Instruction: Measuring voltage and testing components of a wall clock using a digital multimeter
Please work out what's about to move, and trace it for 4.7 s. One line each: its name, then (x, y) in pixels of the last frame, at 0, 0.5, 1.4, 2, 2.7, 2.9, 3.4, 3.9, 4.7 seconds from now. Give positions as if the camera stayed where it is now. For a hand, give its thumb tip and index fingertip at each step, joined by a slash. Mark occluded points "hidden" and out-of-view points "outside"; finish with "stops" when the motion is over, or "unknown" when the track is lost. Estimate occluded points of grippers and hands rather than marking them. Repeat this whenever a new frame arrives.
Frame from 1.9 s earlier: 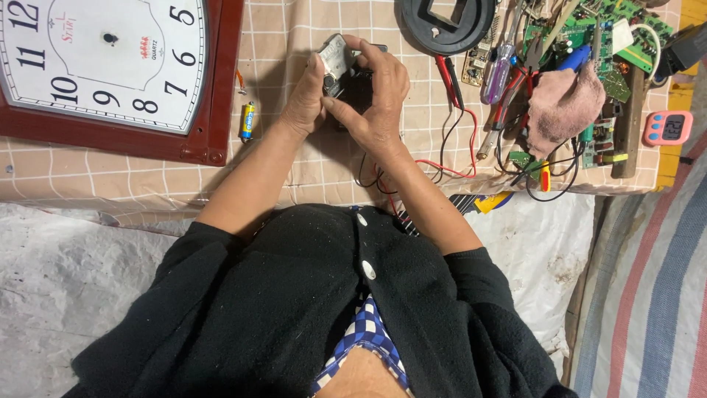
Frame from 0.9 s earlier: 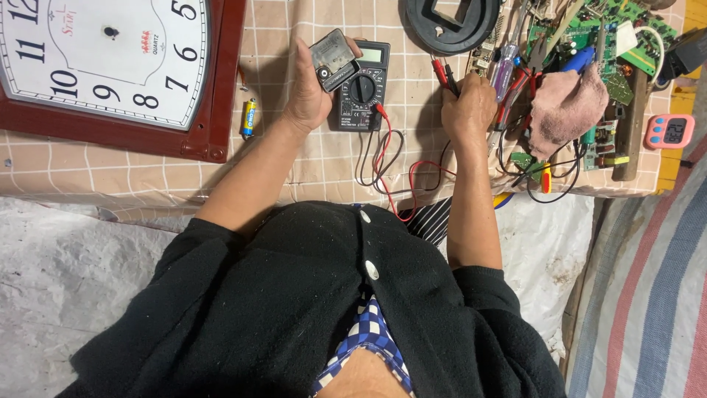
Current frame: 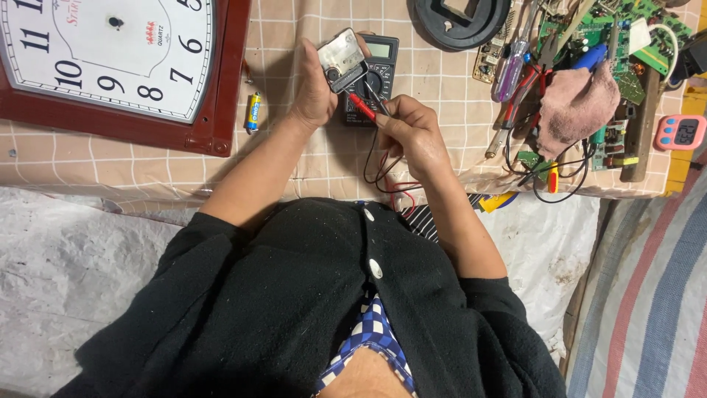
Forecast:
small black clock movement: (344, 60) (351, 69) (352, 71) (350, 69) (349, 68) (347, 68) (345, 67) (342, 61) (325, 51)
red and black test probes: (369, 106) (370, 107) (369, 110) (362, 105) (360, 105) (358, 104) (357, 103) (359, 100) (421, 95)
left hand: (305, 45)/(343, 39) (320, 58)/(373, 52) (326, 68)/(376, 57) (318, 60)/(374, 56) (316, 59)/(372, 62) (311, 57)/(370, 67) (307, 51)/(370, 63) (302, 49)/(367, 55) (281, 37)/(347, 44)
right hand: (378, 116)/(386, 122) (375, 111)/(385, 115) (371, 107)/(384, 111) (364, 110)/(377, 92) (359, 113)/(372, 92) (358, 112)/(369, 91) (356, 110)/(366, 91) (361, 107)/(371, 90) (422, 102)/(427, 87)

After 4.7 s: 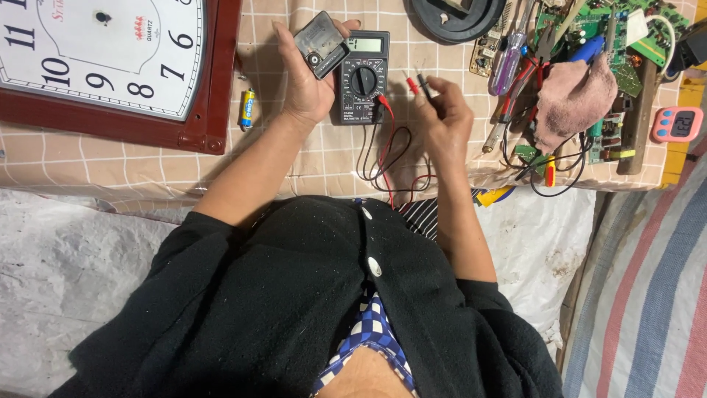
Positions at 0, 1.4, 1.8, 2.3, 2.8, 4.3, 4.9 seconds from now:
small black clock movement: (321, 44) (317, 36) (316, 33) (347, 53) (356, 68) (350, 67) (350, 67)
black digital multimeter: (363, 77) (365, 67) (393, 56) (434, 51) (408, 60) (301, 105) (169, 53)
red and black test probes: (420, 88) (462, 78) (462, 78) (462, 78) (462, 78) (456, 76) (359, 72)
left hand: (276, 29)/(344, 36) (269, 22)/(341, 24) (268, 14)/(343, 17) (339, 28)/(358, 30) (361, 55)/(353, 40) (296, 104)/(296, 107) (131, 25)/(125, 7)
right hand: (420, 96)/(425, 80) (332, 111)/(388, 40) (368, 102)/(423, 35) (403, 94)/(458, 38) (389, 102)/(435, 46) (463, 107)/(474, 107) (363, 79)/(372, 91)

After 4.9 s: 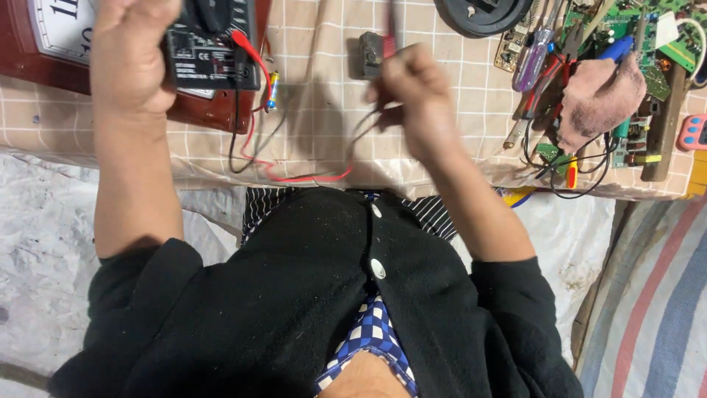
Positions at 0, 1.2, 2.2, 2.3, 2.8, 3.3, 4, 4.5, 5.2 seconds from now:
small black clock movement: (372, 55) (372, 55) (377, 58) (380, 58) (394, 51) (396, 49) (396, 47) (524, 70) (505, 76)
black digital multimeter: (210, 22) (290, 89) (290, 92) (291, 91) (292, 88) (290, 94) stops
red and black test probes: (390, 53) (325, 111) stops
left hand: outside (280, 81)/(275, 73) (303, 99)/(280, 57) (305, 100)/(280, 58) (313, 107)/(292, 67) (261, 90)/(235, 54) (67, 93)/(26, 101) (112, 88)/(98, 90) (110, 89)/(103, 86)
right hand: (391, 63)/(400, 75) (321, 126)/(325, 97) (373, 87)/(383, 26) (373, 86)/(390, 30) (375, 76)/(407, 32) (379, 72)/(405, 29) (382, 70)/(409, 27) (508, 76)/(552, 53) (640, 193)/(645, 192)

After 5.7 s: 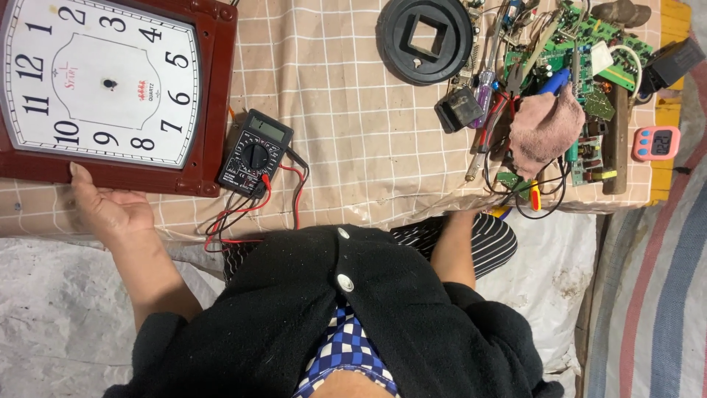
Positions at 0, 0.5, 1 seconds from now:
right hand: (535, 197)/(534, 184) (514, 202)/(515, 195) (485, 221)/(490, 216)

